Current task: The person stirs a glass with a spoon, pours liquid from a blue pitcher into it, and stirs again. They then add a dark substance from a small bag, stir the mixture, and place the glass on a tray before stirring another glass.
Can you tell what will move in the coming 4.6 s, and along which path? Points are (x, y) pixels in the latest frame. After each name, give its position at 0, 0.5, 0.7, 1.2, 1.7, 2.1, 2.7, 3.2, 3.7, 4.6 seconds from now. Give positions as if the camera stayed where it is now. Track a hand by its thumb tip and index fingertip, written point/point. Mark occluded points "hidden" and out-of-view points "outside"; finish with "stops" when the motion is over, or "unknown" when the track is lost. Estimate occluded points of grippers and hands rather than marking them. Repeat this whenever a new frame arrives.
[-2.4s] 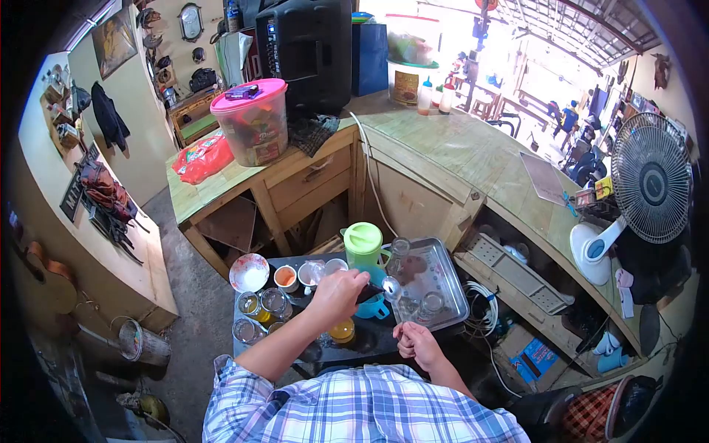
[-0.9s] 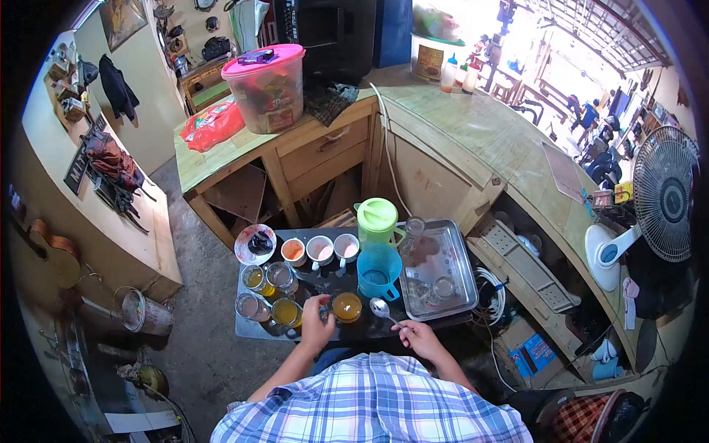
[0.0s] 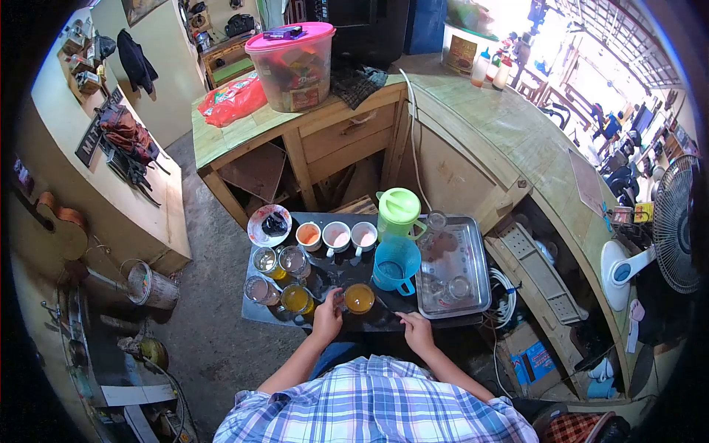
left hand: (339, 309)/(339, 289) (342, 316)/(338, 298) (347, 321)/(341, 302) (354, 317)/(337, 297) (362, 316)/(343, 278) (363, 322)/(339, 284) (362, 323)/(340, 283) (368, 321)/(338, 289) (364, 321)/(339, 288) (370, 324)/(343, 294)

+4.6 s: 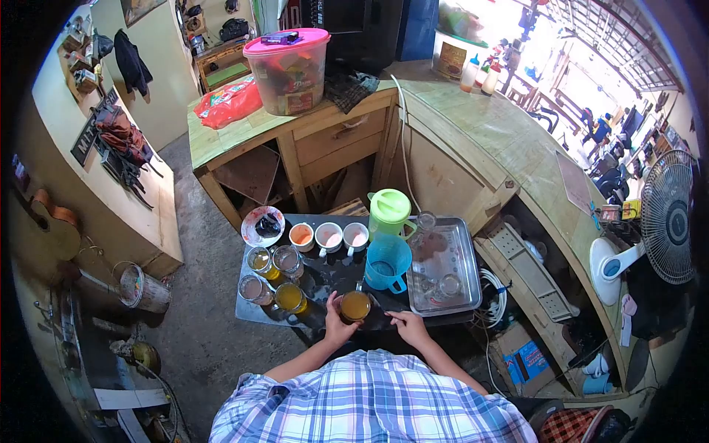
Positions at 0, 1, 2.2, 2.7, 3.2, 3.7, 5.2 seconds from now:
metal spoon: (383, 310) (391, 318) (363, 309) (363, 296) (361, 305) (370, 319) (362, 302)
left hand: (363, 322)/(336, 293) (363, 323)/(341, 298) (360, 321)/(346, 283) (360, 321)/(346, 284) (359, 321)/(347, 285) (356, 319)/(347, 287) (352, 319)/(347, 314)
right hand: (398, 321)/(387, 314) (400, 329)/(395, 321) (386, 316)/(375, 310) (381, 306)/(373, 300) (383, 316)/(373, 310) (389, 325)/(382, 319) (368, 306)/(371, 302)

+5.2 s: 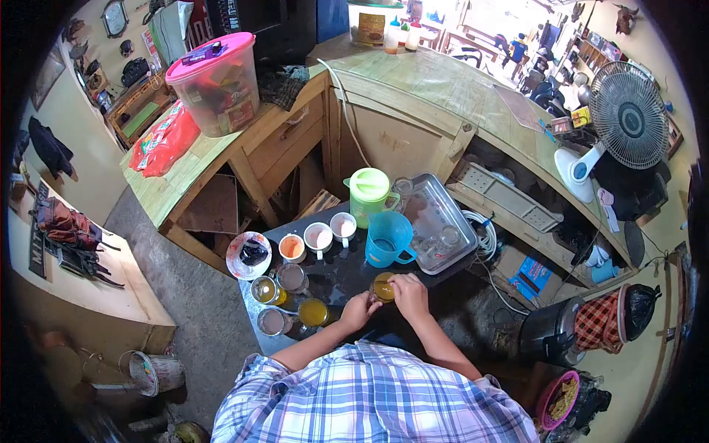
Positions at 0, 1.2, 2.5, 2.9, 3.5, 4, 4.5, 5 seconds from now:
metal spoon: (387, 285) (385, 282) (389, 280) (389, 281) (389, 280) (391, 282) (389, 284) (412, 284)
glass mug of amber drink: (383, 288) (384, 288) (384, 287) (384, 288) (385, 288) (384, 287) (384, 288) (404, 292)
left hand: (381, 305)/(372, 302) (380, 302)/(373, 297) (380, 302)/(373, 297) (380, 302)/(371, 299) (381, 303)/(372, 298) (380, 302)/(371, 299) (380, 302)/(371, 298) (400, 308)/(385, 304)
right hand: (394, 285)/(395, 281) (389, 283)/(389, 284) (392, 279)/(392, 279) (391, 280)/(390, 280) (392, 281)/(392, 282) (393, 279)/(394, 279) (393, 282)/(393, 283) (414, 285)/(414, 285)

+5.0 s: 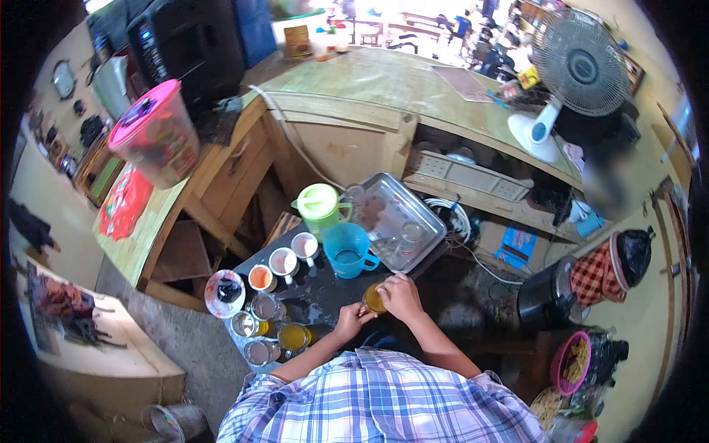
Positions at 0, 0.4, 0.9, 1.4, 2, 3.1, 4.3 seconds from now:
metal spoon: (379, 291) (446, 289) (488, 278) (495, 271) (504, 259) (507, 260) (500, 262)
glass mug of amber drink: (376, 299) (435, 290) (472, 284) (477, 278) (483, 271) stops
left hand: (376, 315)/(359, 315) (429, 307)/(421, 300) (465, 298)/(459, 291) (471, 291)/(466, 284) (477, 285)/(474, 276) stops
right hand: (380, 292)/(381, 292) (449, 288)/(448, 289) (490, 279)/(488, 280) (499, 270)/(498, 270) (507, 260)/(505, 262) (511, 259)/(508, 261) (505, 262)/(503, 264)

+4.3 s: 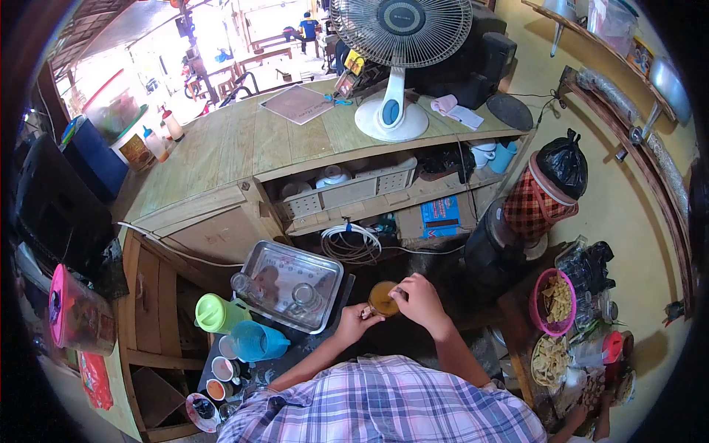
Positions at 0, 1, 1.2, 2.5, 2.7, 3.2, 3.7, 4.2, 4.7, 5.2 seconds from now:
metal spoon: (391, 295) (390, 288) (388, 288) (353, 314) (338, 326) (298, 354) (281, 373) (273, 377) (277, 377) (279, 376)
glass mug of amber drink: (384, 299) (384, 298) (383, 300) (352, 318) (337, 328) (302, 355) (290, 373) (285, 377) stops
left hand: (384, 319)/(375, 312) (384, 318)/(375, 312) (384, 319)/(374, 314) (355, 337)/(345, 334) (341, 346)/(327, 348) (311, 370)/(300, 374) (302, 385)/(294, 391) (296, 387)/(289, 392) (276, 420)/(256, 407) outside
right hand: (395, 293)/(396, 294) (393, 285)/(394, 285) (392, 288)/(393, 289) (358, 314)/(358, 313) (341, 323)/(342, 322) (300, 354)/(302, 353) (282, 373)/(284, 372) (275, 378)/(277, 378) (278, 376)/(279, 374) (279, 374)/(280, 372)

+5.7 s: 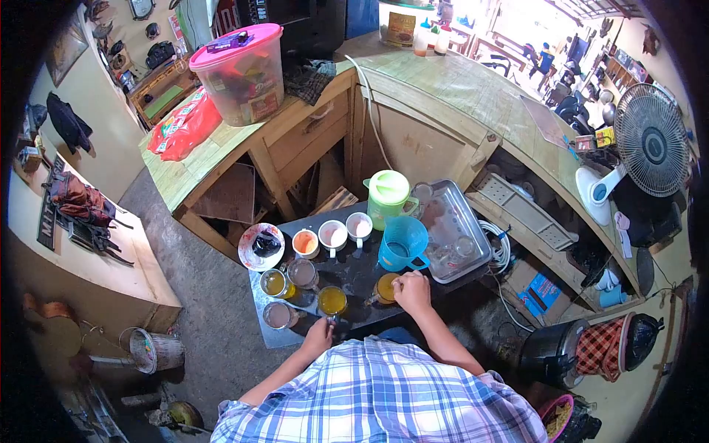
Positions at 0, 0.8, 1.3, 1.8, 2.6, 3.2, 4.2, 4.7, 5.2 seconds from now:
metal spoon: (393, 285) (396, 284) (403, 291) (365, 275) (361, 272) (365, 270) stops
glass mug of yellow drink: (331, 301) (357, 275) stops
left hand: (333, 327)/(330, 326) (357, 296)/(346, 296) stops
right hand: (397, 283)/(398, 284) (401, 283)/(401, 285) (411, 292)/(410, 290) (366, 279)/(367, 279) (363, 273)/(365, 274) (365, 270)/(367, 270) stops

